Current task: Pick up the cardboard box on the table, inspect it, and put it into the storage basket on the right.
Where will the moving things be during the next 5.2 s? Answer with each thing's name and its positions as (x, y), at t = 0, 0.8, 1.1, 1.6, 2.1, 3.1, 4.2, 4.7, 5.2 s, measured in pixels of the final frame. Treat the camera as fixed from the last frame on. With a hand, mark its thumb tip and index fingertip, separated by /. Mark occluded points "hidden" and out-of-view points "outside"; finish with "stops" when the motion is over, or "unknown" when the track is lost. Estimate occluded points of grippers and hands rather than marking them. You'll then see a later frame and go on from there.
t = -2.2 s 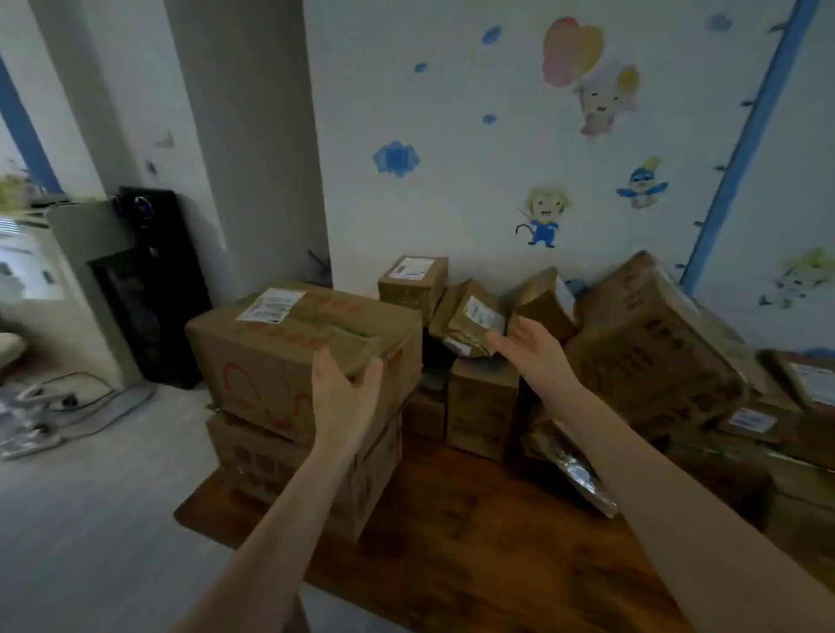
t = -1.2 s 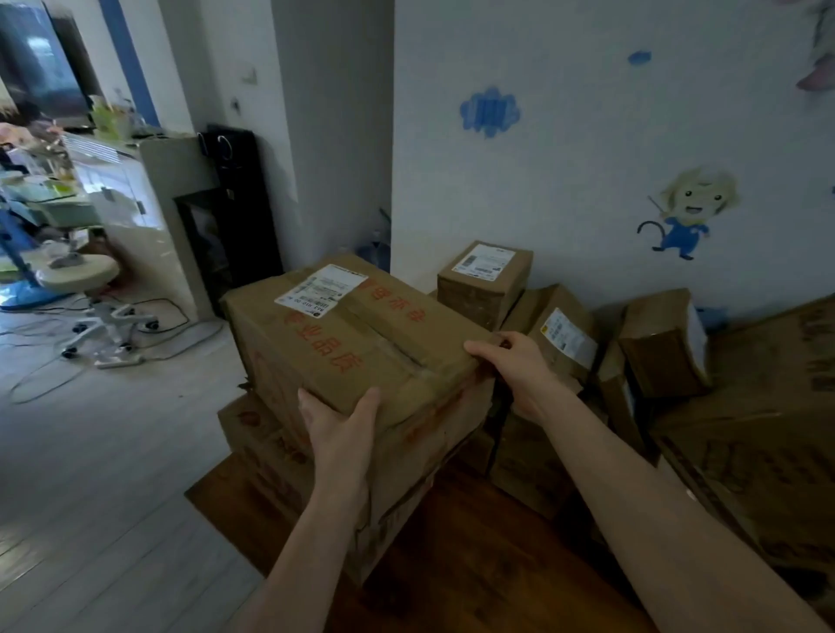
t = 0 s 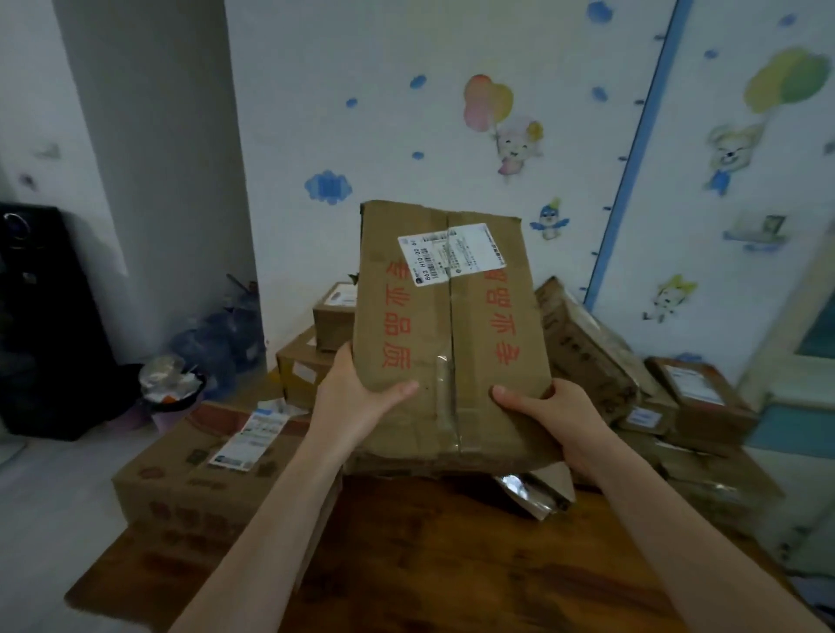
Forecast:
brown cardboard box with red lettering and handwritten numbers: (450, 339) (542, 337) (561, 346) (557, 358) (565, 353) (579, 344) (572, 411) (574, 435) (565, 444)
left hand: (423, 381)/(375, 338) (495, 351)/(460, 324) (497, 366)/(463, 334) (497, 341)/(467, 310) (505, 314)/(475, 296) (497, 320)/(466, 309) (507, 377)/(472, 360) (502, 379)/(479, 359) (504, 391)/(472, 345)
right hand: (490, 388)/(506, 386) (569, 381)/(588, 366) (591, 343)/(611, 327) (587, 348)/(612, 326) (597, 345)/(625, 322) (623, 342)/(618, 351) (610, 393)/(612, 393) (601, 413)/(618, 396) (638, 390)/(615, 403)

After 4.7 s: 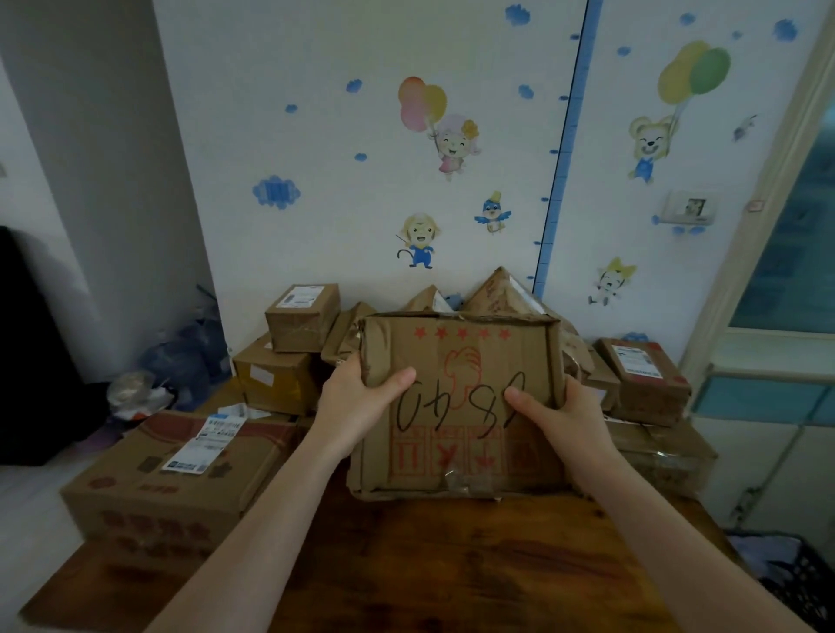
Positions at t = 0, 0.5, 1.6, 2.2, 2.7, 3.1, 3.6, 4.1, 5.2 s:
brown cardboard box with red lettering and handwritten numbers: (461, 405) (445, 412) (438, 474) (491, 427) (500, 409) (507, 403) (529, 404) (514, 405) (542, 400)
left hand: (414, 362)/(398, 346) (411, 372)/(385, 332) (387, 432)/(356, 417) (445, 456)/(410, 419) (450, 398)/(404, 364) (453, 392)/(438, 361) (468, 352)/(443, 332) (453, 361)/(425, 351) (487, 361)/(472, 357)
right hand: (506, 387)/(525, 370) (533, 363)/(520, 377) (499, 460)/(517, 465) (537, 470)/(556, 461) (552, 427)/(570, 424) (568, 402)/(577, 392) (617, 385)/(609, 401) (612, 389)/(606, 409) (611, 373)/(611, 380)

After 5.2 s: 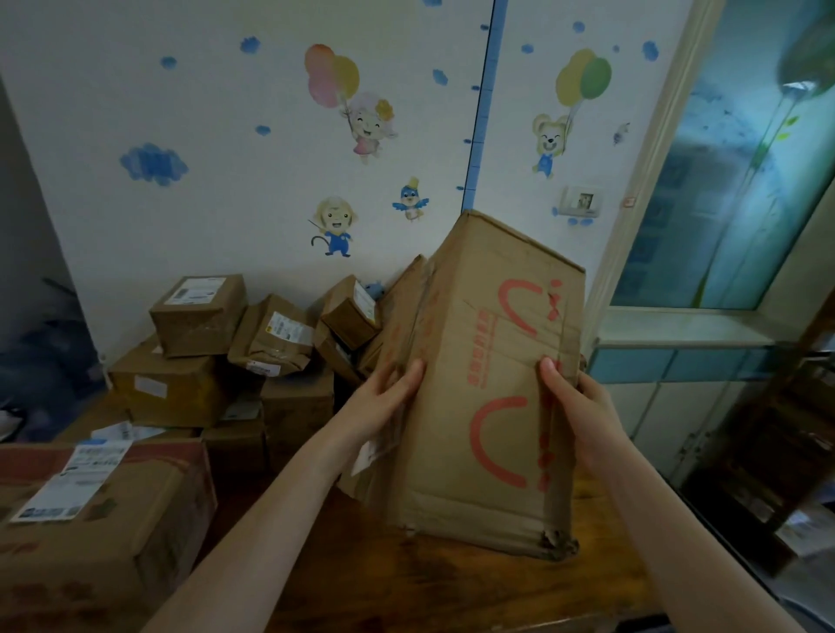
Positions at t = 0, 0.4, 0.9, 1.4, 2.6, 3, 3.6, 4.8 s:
brown cardboard box with red lettering and handwritten numbers: (476, 389) (483, 387) (477, 390) (481, 387) (490, 388) (490, 403) (618, 421) (770, 413)
left hand: (423, 355)/(403, 350) (416, 375)/(398, 362) (397, 386)/(398, 417) (435, 400)/(387, 387) (406, 345)/(418, 335) (422, 362)/(418, 346) (547, 363)/(565, 385) (717, 386)/(730, 398)
right hand: (537, 358)/(535, 364) (556, 350)/(555, 340) (576, 362)/(580, 355) (518, 393)/(529, 380) (561, 384)/(553, 392) (569, 397)/(560, 415) (700, 415)/(684, 428) (824, 412)/(809, 414)

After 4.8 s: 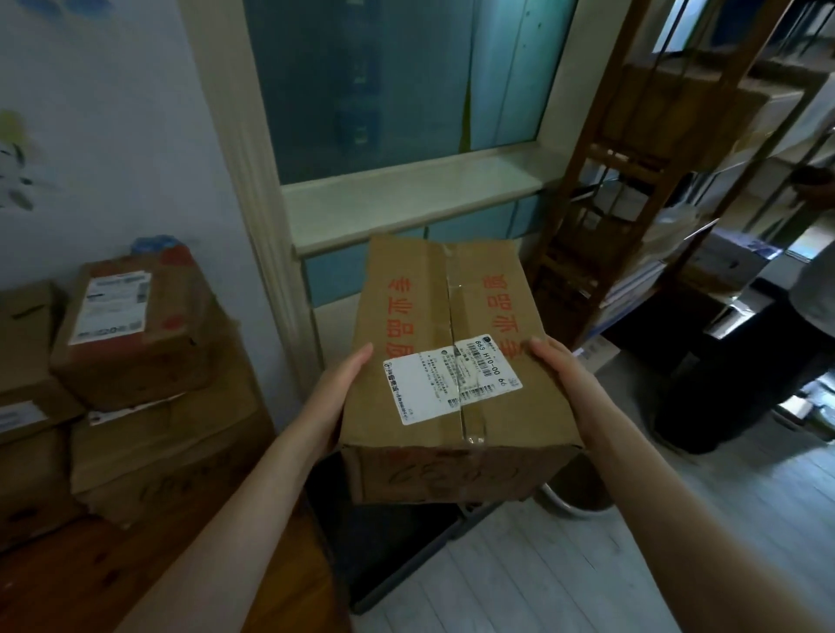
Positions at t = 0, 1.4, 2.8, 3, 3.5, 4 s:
brown cardboard box with red lettering and handwritten numbers: (454, 365) (440, 381) (440, 415) (442, 416) (462, 395) (461, 384)
left hand: (372, 345)/(393, 360) (426, 393)/(403, 399) (431, 415)/(401, 408) (419, 392)/(391, 381) (429, 386)/(400, 387) (427, 388)/(402, 398)
right hand: (524, 343)/(516, 339) (475, 365)/(468, 363) (476, 439)/(482, 450) (478, 443)/(483, 450) (501, 402)/(504, 402) (494, 370)/(494, 372)

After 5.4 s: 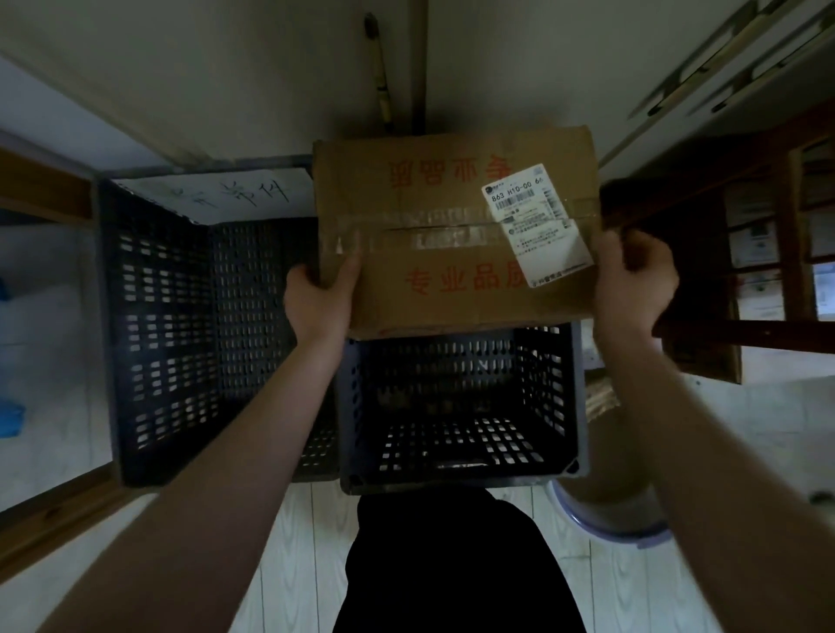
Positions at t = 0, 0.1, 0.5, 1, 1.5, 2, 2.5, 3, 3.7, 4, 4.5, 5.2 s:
brown cardboard box with red lettering and handwritten numbers: (457, 232) (458, 233) (459, 223) (457, 234) (452, 238) (449, 240) (453, 244) (440, 252) stops
left hand: (354, 248)/(312, 260) (354, 286)/(319, 315) (386, 275)/(375, 296) (395, 291)/(387, 305) (412, 345)/(422, 263) (402, 325)/(419, 266) (409, 327)/(417, 272) (407, 340)/(391, 286) unknown
right hand: (613, 232)/(626, 228) (609, 286)/(617, 300) (527, 266)/(531, 282) (504, 282)/(517, 293) (474, 328)/(493, 254) (479, 323)/(474, 263) (486, 324)/(472, 275) (454, 346)/(469, 289) unknown

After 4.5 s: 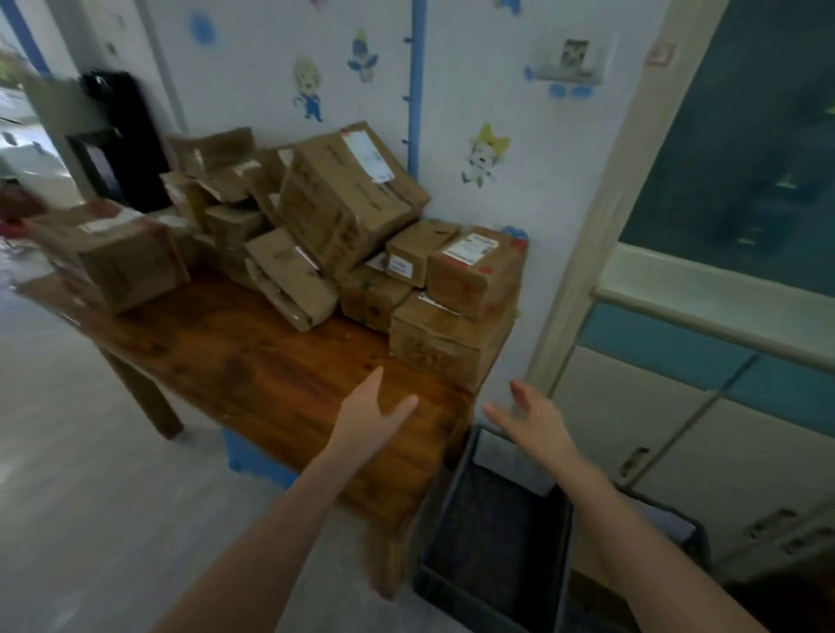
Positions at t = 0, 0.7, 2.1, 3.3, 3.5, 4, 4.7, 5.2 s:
cardboard box with dark red stripe and flower prints: (111, 255) (111, 255) (92, 237) (130, 266) (142, 255) (153, 229) (151, 213) (129, 212)
left hand: (416, 391)/(380, 362) (200, 300)/(178, 285) (98, 241)/(88, 263) (112, 285)/(117, 302) (108, 282)/(120, 290) (110, 251)/(123, 250) (121, 182)/(139, 177) (113, 154)/(129, 146)
right hand: (483, 402)/(509, 379) (255, 301)/(290, 289) (143, 218)/(174, 215) (159, 247)/(199, 258) (153, 255)/(185, 267) (149, 232)/(168, 235) (167, 202)/(182, 217) (145, 174)/(186, 180)

